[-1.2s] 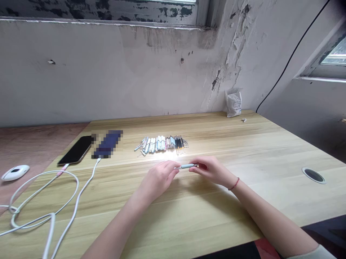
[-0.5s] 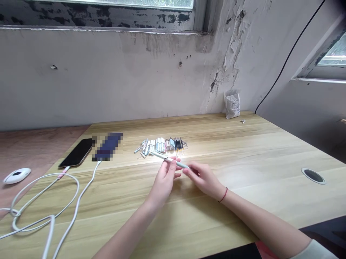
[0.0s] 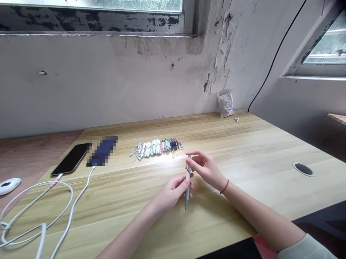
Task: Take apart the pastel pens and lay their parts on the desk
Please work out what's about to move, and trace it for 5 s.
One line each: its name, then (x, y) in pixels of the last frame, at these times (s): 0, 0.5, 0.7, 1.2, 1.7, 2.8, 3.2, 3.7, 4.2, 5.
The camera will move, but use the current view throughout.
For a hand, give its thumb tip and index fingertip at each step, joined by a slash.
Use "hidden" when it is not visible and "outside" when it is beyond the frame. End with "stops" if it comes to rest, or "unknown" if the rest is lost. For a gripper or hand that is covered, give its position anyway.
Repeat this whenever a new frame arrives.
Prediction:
mint green pen: (188, 182) (192, 177) (192, 176) (191, 173) (190, 174) (177, 160) (176, 155) (209, 141) (208, 141) (206, 141)
left hand: (192, 180)/(196, 185) (193, 183)/(197, 181) (192, 183)/(196, 181) (192, 182)/(195, 180) (192, 180)/(195, 179) (181, 169)/(179, 161) (178, 167)/(176, 161) (178, 171)/(179, 168) (179, 172)/(180, 170) (180, 172)/(182, 171)
right hand: (189, 161)/(186, 155) (192, 156)/(189, 151) (191, 156)/(189, 151) (191, 156)/(189, 149) (191, 155)/(189, 148) (182, 167)/(183, 159) (185, 166)/(181, 167) (214, 148)/(215, 152) (211, 148)/(214, 151) unknown

